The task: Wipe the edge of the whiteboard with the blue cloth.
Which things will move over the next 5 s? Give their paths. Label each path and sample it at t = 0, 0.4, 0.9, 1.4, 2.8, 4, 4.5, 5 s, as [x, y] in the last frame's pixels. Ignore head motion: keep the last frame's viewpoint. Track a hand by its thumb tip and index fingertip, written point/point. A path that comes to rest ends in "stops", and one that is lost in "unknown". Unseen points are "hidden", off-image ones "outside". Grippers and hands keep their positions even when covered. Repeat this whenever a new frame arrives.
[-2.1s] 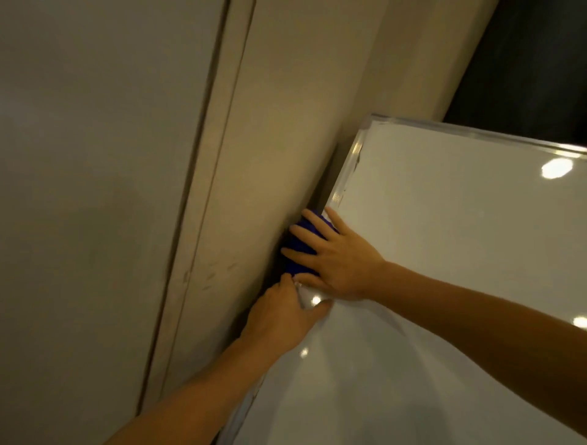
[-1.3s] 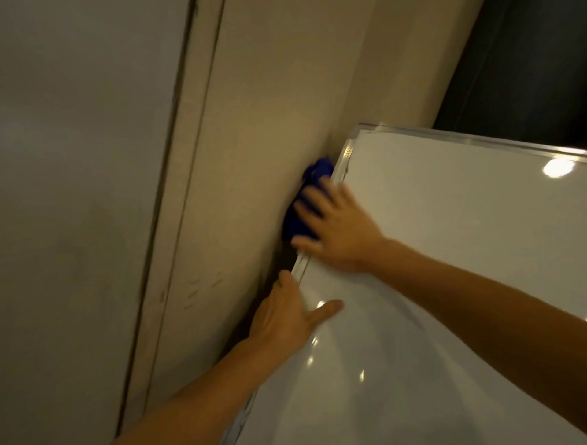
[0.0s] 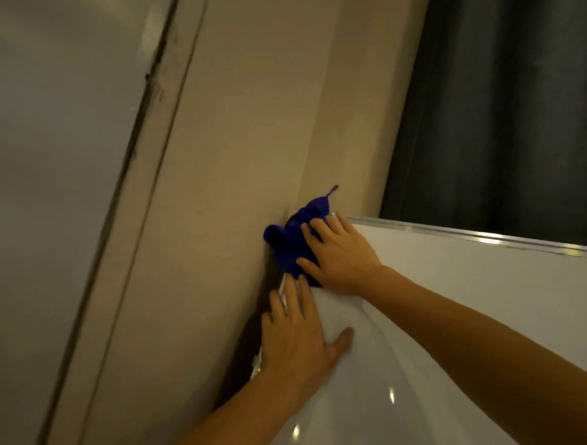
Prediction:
blue cloth: [297, 239] [313, 219] [357, 224] [553, 239] outside outside outside outside
left hand: [352, 325]/[297, 274] [347, 319]/[294, 269] [377, 279]/[337, 233] [492, 287]/[451, 228] outside outside outside outside
right hand: [299, 257]/[311, 229] [318, 223]/[319, 200] [369, 237]/[369, 221] [568, 243]/[568, 223] outside outside outside outside

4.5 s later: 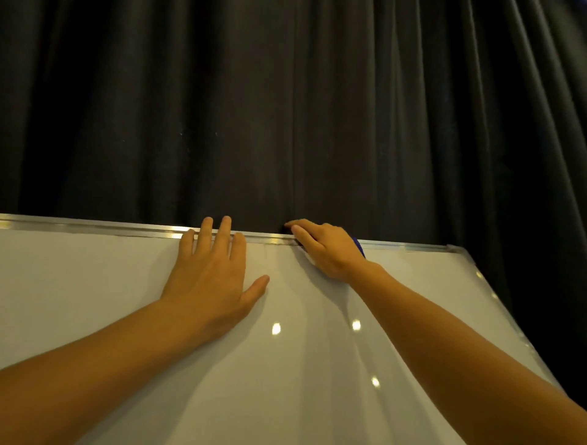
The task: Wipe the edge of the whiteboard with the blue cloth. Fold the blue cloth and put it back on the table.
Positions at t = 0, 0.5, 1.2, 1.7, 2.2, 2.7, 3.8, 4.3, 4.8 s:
blue cloth: [358, 246] [387, 245] [448, 249] [451, 248] [463, 260] [457, 257] [504, 193] outside outside
left hand: [269, 275]/[241, 226] [360, 272]/[323, 227] [434, 280]/[395, 236] [445, 289]/[408, 245] [455, 291]/[414, 248] [465, 300]/[429, 259] [494, 253]/[444, 216] outside outside
right hand: [295, 227]/[288, 225] [380, 251]/[381, 222] [432, 267]/[430, 238] [444, 261]/[440, 241] [471, 278]/[465, 263] [466, 272]/[459, 258] [538, 152]/[525, 144] outside outside

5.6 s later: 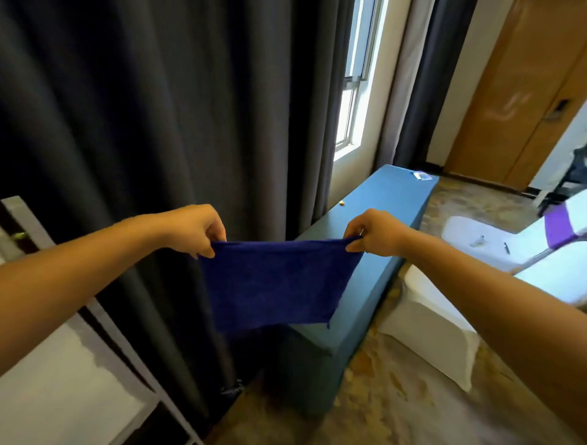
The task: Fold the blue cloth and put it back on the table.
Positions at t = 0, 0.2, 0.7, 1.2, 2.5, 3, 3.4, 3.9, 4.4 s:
blue cloth: [275, 283] [292, 253] [325, 273] [322, 296] [318, 258] [315, 227] [311, 228] [335, 291] [325, 295]
left hand: [210, 256]/[222, 257] [236, 206]/[247, 210] [294, 282]/[301, 283] [322, 324]/[311, 335] [286, 281]/[281, 283] [273, 237]/[272, 233] [274, 234]/[277, 229] [336, 325]/[333, 319] [317, 310]/[309, 322]
right hand: [347, 246]/[344, 243] [348, 210]/[346, 208] [359, 254]/[361, 255] [346, 287]/[347, 283] [331, 232]/[322, 227] [326, 211]/[327, 212] [317, 204]/[318, 209] [357, 277]/[355, 279] [339, 278]/[340, 276]

